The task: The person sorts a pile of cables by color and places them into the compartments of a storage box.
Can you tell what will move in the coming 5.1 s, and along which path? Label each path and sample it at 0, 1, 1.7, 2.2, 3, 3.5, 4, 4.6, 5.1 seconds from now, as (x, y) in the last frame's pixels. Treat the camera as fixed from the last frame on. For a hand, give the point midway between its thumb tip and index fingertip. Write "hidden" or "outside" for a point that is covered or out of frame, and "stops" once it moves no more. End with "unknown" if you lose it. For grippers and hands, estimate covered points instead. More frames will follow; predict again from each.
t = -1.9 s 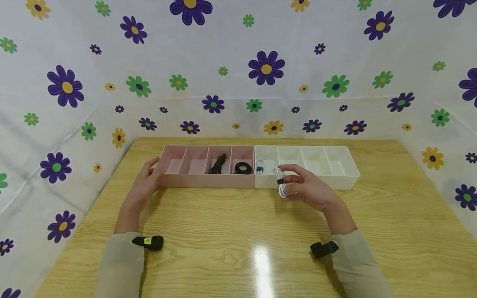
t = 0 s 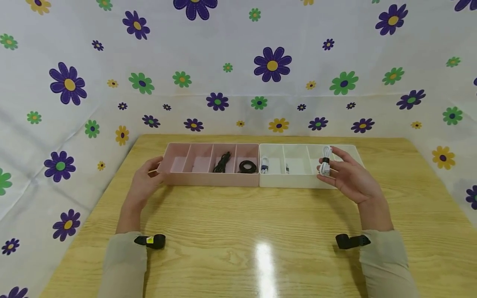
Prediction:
bundled white cable with black tie: (326, 161) (324, 149) (318, 155) (317, 157) (312, 159) (312, 159) (313, 162) (314, 162) (317, 165)
right hand: (318, 153) (317, 138) (310, 140) (313, 141) (312, 137) (309, 137) (303, 139) (301, 147) (305, 148)

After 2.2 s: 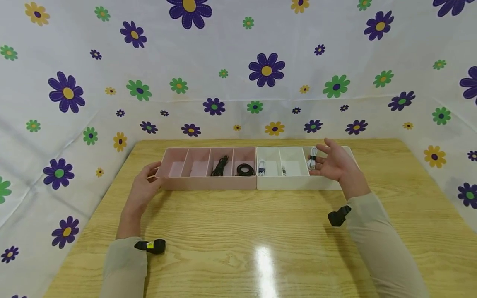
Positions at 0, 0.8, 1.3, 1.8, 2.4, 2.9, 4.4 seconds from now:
right hand: (308, 143) (307, 139) (304, 139) (298, 141) (297, 149) (300, 150) (315, 145)

